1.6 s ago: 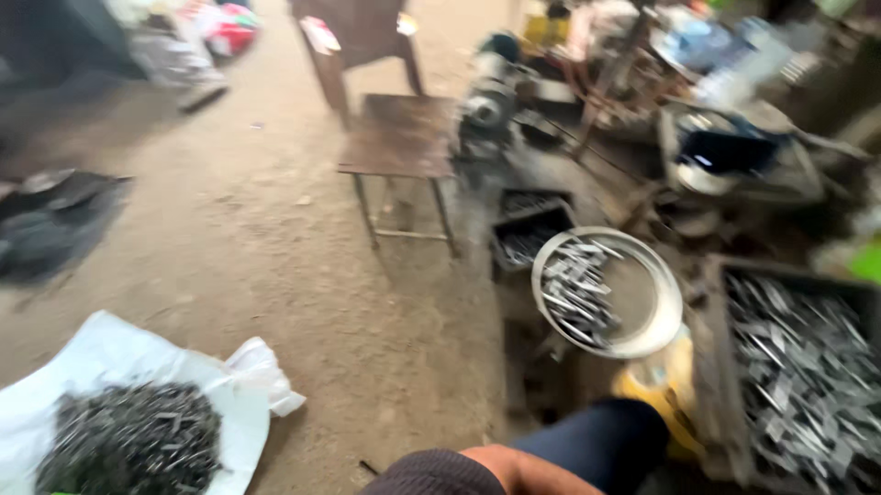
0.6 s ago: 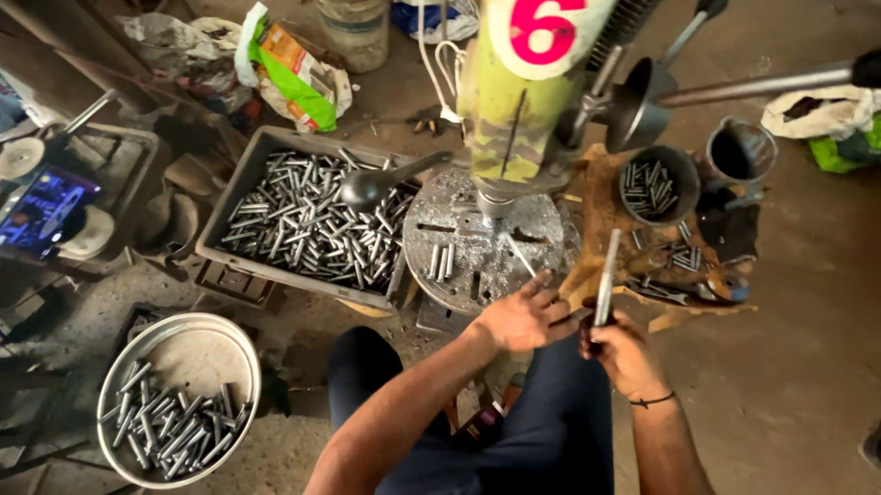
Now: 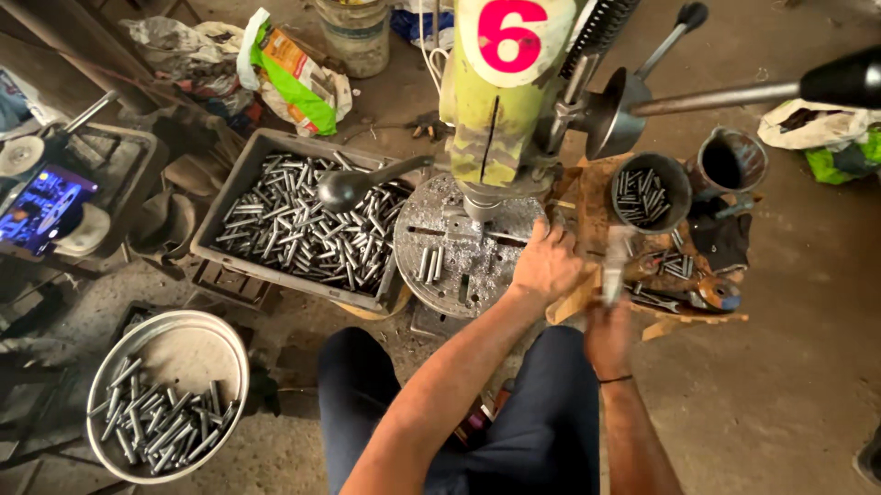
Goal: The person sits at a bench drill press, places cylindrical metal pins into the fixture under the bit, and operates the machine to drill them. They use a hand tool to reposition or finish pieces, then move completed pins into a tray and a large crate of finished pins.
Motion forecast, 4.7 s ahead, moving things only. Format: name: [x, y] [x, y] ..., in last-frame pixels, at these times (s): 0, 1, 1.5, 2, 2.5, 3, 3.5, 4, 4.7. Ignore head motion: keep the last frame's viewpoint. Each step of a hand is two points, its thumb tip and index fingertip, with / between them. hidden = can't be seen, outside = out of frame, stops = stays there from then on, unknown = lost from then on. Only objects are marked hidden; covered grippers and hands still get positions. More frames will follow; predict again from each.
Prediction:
thick steel hand tool: [614, 272] [611, 272] [552, 259] [508, 277] stops
thin steel fixture lever: [509, 239] [508, 231] [515, 251] [496, 276] stops
cylindrical metal pin: [423, 264] [423, 264] [423, 264] [423, 264] [406, 225] [401, 211] [396, 198] [391, 185] hidden
left hand: [589, 269]/[573, 258] [564, 262]/[562, 253] [530, 327]/[538, 309] [410, 260]/[391, 253] [418, 237]/[422, 236] [425, 239]/[427, 194] [425, 225]/[432, 199] [396, 220]/[403, 196] [408, 227]/[414, 219]
right hand: [594, 301]/[604, 301] [586, 288]/[590, 283] [571, 299]/[576, 277] [539, 293]/[541, 283] [548, 303]/[551, 294] [574, 302]/[578, 294] [604, 282]/[606, 271] [629, 249]/[633, 242] [602, 258]/[606, 249]

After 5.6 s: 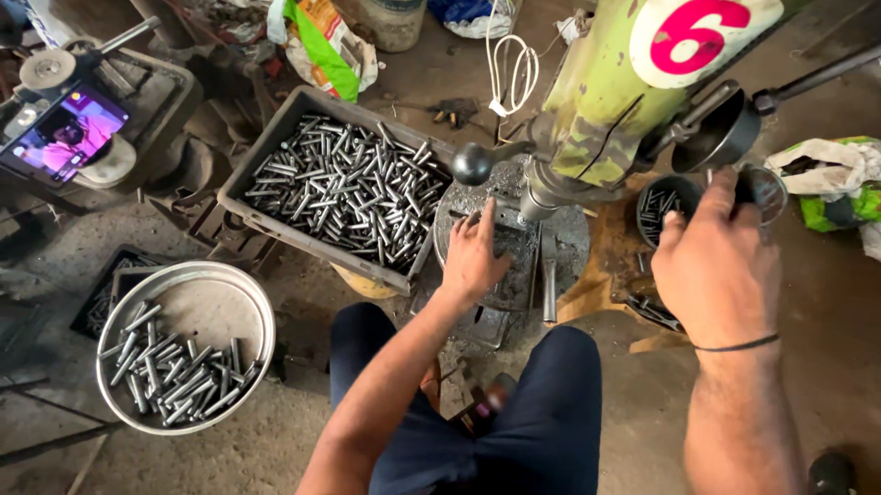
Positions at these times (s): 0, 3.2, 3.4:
left hand: [508, 259]/[485, 197] [199, 321]/[195, 325] [203, 328]/[199, 330]

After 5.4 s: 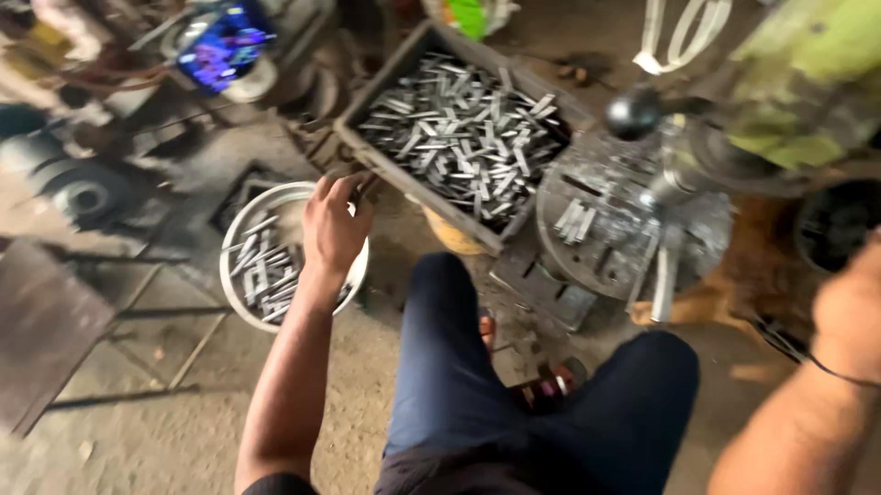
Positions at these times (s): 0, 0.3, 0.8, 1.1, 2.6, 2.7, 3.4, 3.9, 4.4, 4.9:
left hand: [367, 203]/[364, 185] [523, 226]/[530, 216] [541, 238]/[548, 215] [551, 237]/[555, 216] [665, 255]/[655, 212] [660, 252]/[651, 216] [599, 238]/[596, 205] [608, 242]/[601, 201] [605, 241]/[602, 209] [608, 261]/[616, 220]

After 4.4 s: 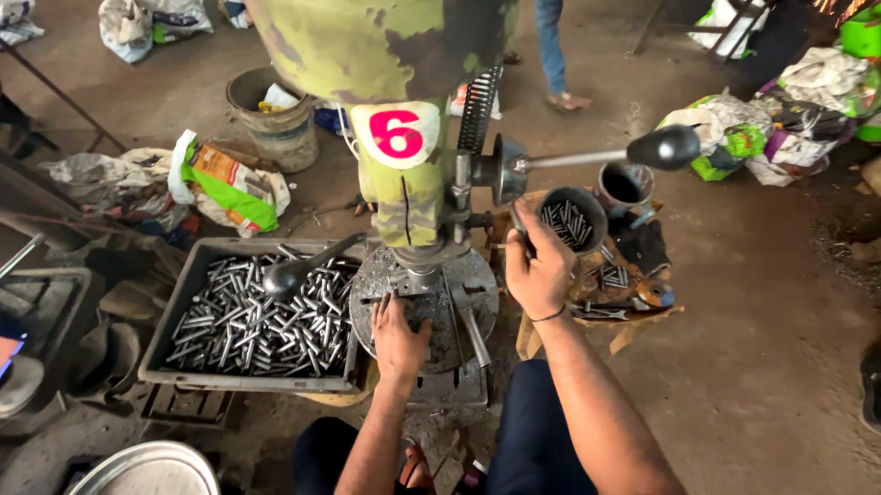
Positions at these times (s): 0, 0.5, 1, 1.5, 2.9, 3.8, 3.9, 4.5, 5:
thick steel hand tool: [471, 327] [471, 327] [491, 322] [563, 319] hidden [557, 288] [557, 287] [465, 311] [467, 314]
thin steel fixture lever: [453, 325] [453, 325] [456, 306] [462, 301] [454, 279] [484, 269] [476, 271] [452, 318] [452, 318]
left hand: [426, 323]/[408, 302] [431, 338]/[414, 306] [478, 366]/[490, 349] [517, 350]/[533, 333] [507, 289]/[504, 284] [548, 301]/[551, 288] [536, 316]/[543, 299] [441, 343]/[435, 332] [374, 317]/[355, 316]
right hand: [517, 231]/[521, 204] [609, 307]/[578, 281] [516, 341]/[511, 324] [561, 349]/[561, 339] [540, 314]/[535, 323] [568, 305]/[559, 317] [567, 307]/[563, 311] [480, 314]/[481, 302] [514, 322]/[513, 314]

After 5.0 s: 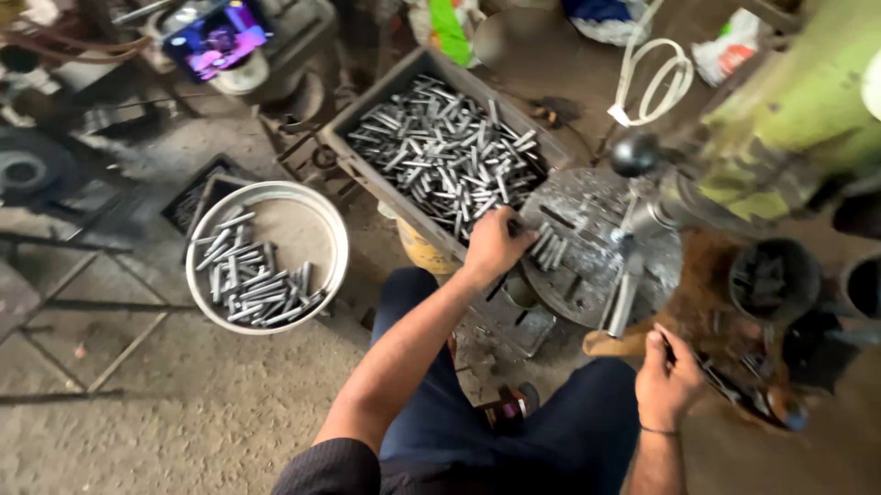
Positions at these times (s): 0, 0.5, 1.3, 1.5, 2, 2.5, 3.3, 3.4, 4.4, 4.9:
cylindrical metal pin: hidden hidden hidden hidden hidden hidden [532, 192] [522, 193] [549, 209] [549, 199]
left hand: [530, 232]/[514, 218] [538, 220]/[533, 220] [542, 228]/[561, 198] [547, 230]/[567, 198] [569, 211]/[578, 194] [571, 186]/[586, 179] [507, 187]/[511, 187] [502, 192]/[508, 186] [522, 204]/[533, 193] [524, 197]/[530, 185]
right hand: [656, 335]/[659, 328] [651, 339]/[654, 331] [661, 351]/[663, 345] [664, 351]/[666, 346] [660, 339]/[664, 334] [687, 363]/[689, 360] [683, 371]/[688, 366] [688, 376]/[692, 370] [705, 379]/[711, 374] [703, 382]/[708, 376]

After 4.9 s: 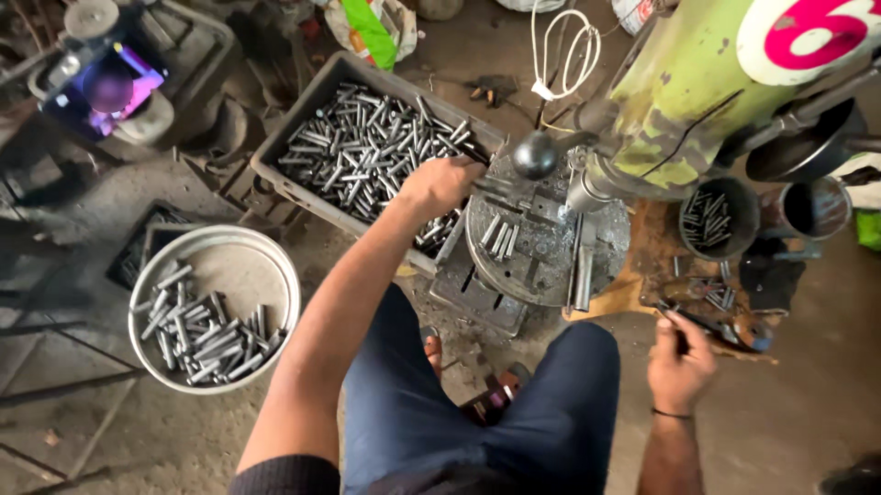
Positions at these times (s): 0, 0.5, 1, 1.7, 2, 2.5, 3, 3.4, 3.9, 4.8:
cylindrical metal pin: [493, 186] [472, 175] [456, 167] [506, 191] [514, 203] [524, 197] [535, 192] [544, 187] stops
left hand: [469, 188]/[472, 175] [452, 178]/[464, 167] [453, 183]/[457, 173] [485, 198]/[487, 192] [482, 197]/[479, 195] [498, 197]/[499, 188] [516, 191]/[531, 175] [542, 244]/[532, 190] [544, 251]/[535, 196] [546, 251]/[533, 200]
right hand: [669, 328]/[673, 322] [678, 334]/[684, 328] [701, 343]/[706, 337] [701, 331]/[708, 325] [729, 355]/[735, 352] [712, 334]/[718, 330] [825, 178]/[849, 174] [756, 255]/[763, 264] [762, 250]/[754, 237] [755, 264]/[745, 274]

